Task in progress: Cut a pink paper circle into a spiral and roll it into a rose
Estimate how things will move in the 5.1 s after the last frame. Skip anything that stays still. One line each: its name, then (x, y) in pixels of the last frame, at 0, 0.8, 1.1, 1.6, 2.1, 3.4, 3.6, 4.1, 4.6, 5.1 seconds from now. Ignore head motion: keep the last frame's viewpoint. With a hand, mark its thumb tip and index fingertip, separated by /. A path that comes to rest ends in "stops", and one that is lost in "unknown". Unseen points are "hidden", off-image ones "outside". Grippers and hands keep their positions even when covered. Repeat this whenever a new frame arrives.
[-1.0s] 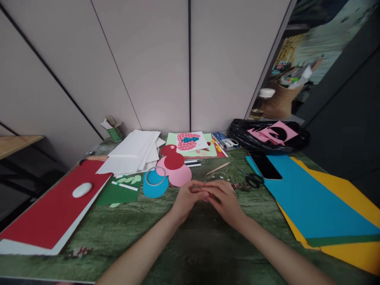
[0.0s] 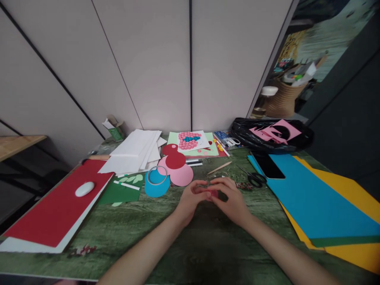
pink paper spiral rose: (212, 193) (218, 197) (218, 197) (212, 205) (218, 197) (213, 198) (213, 199) (215, 203) (218, 199) (214, 206)
left hand: (211, 195)/(207, 184) (217, 201)/(213, 186) (216, 201)/(212, 187) (215, 211)/(214, 192) (215, 198)/(210, 188) (213, 197)/(211, 186) (213, 198)/(211, 186) (216, 206)/(214, 191) (217, 200)/(213, 185) (218, 214)/(216, 189)
right hand: (211, 193)/(208, 190) (213, 196)/(214, 198) (211, 197)/(212, 198) (210, 207)/(208, 206) (212, 196)/(212, 197) (211, 196)/(212, 195) (212, 197)/(210, 195) (211, 205)/(210, 204) (212, 198)/(208, 197) (212, 209)/(210, 207)

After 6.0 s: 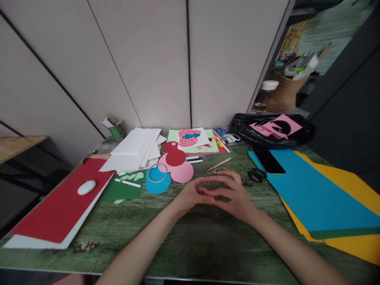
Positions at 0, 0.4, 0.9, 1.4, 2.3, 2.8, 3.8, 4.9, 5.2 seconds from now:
pink paper spiral rose: (215, 199) (210, 206) (217, 196) (212, 207) (214, 202) (213, 197) (214, 196) (214, 198) (213, 210)
left hand: (215, 202)/(213, 182) (213, 213)/(215, 186) (217, 198)/(213, 183) (214, 212)/(216, 188) (213, 201)/(213, 185) (213, 195)/(212, 182) (214, 194)/(213, 180) (214, 197)/(214, 183) (216, 210)/(216, 192)
right hand: (211, 197)/(209, 195) (210, 206)/(207, 204) (215, 192)/(212, 191) (212, 206)/(207, 202) (211, 198)/(212, 195) (212, 194)/(209, 191) (212, 194)/(208, 191) (212, 198)/(210, 195) (212, 206)/(209, 204)

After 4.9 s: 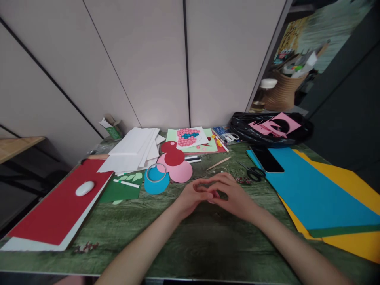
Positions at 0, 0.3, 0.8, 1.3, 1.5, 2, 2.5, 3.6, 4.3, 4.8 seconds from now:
pink paper spiral rose: (213, 198) (212, 210) (216, 193) (215, 195) (211, 190) (207, 189) stops
left hand: (213, 197)/(212, 182) (214, 209)/(214, 192) (213, 195)/(212, 180) (213, 198)/(211, 181) (212, 195)/(207, 179) (206, 186)/(202, 176) (207, 187)/(205, 178) (209, 188)/(204, 176) (211, 191)/(204, 176) (211, 191)/(204, 177)
right hand: (211, 198)/(208, 195) (211, 206)/(208, 204) (212, 192)/(208, 191) (213, 197)/(208, 194) (215, 191)/(214, 189) (214, 191)/(208, 186) (212, 192)/(207, 186) (215, 188)/(214, 188) (212, 188)/(211, 187) (212, 189)/(211, 188)

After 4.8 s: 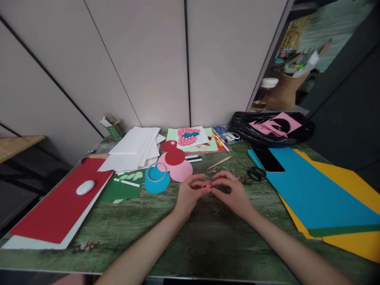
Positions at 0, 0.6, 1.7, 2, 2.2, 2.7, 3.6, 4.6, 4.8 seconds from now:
pink paper spiral rose: (207, 186) (209, 188) (208, 186) (207, 188) (208, 187) (211, 188) (210, 192) (213, 191) (210, 191)

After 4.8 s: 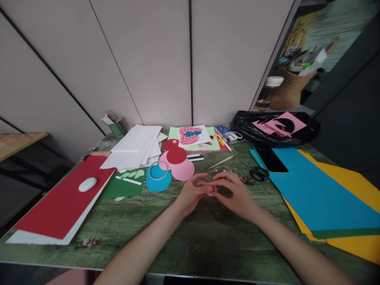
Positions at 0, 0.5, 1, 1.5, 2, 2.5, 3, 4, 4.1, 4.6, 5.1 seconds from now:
pink paper spiral rose: (212, 191) (214, 204) (218, 194) (214, 200) (218, 194) (216, 191) (212, 188) stops
left hand: (213, 190)/(209, 175) (215, 204)/(217, 185) (218, 195)/(216, 182) (215, 202)/(215, 184) (216, 196)/(215, 182) (214, 192)/(211, 179) (214, 191)/(209, 178) (214, 190)/(209, 178) (214, 189)/(208, 178) (214, 190)/(211, 178) (214, 190)/(208, 178)
right hand: (215, 190)/(210, 186) (213, 205)/(209, 201) (215, 194)/(212, 192) (214, 199)/(208, 196) (216, 193)/(212, 193) (216, 192)/(213, 187) (216, 188)/(214, 187) stops

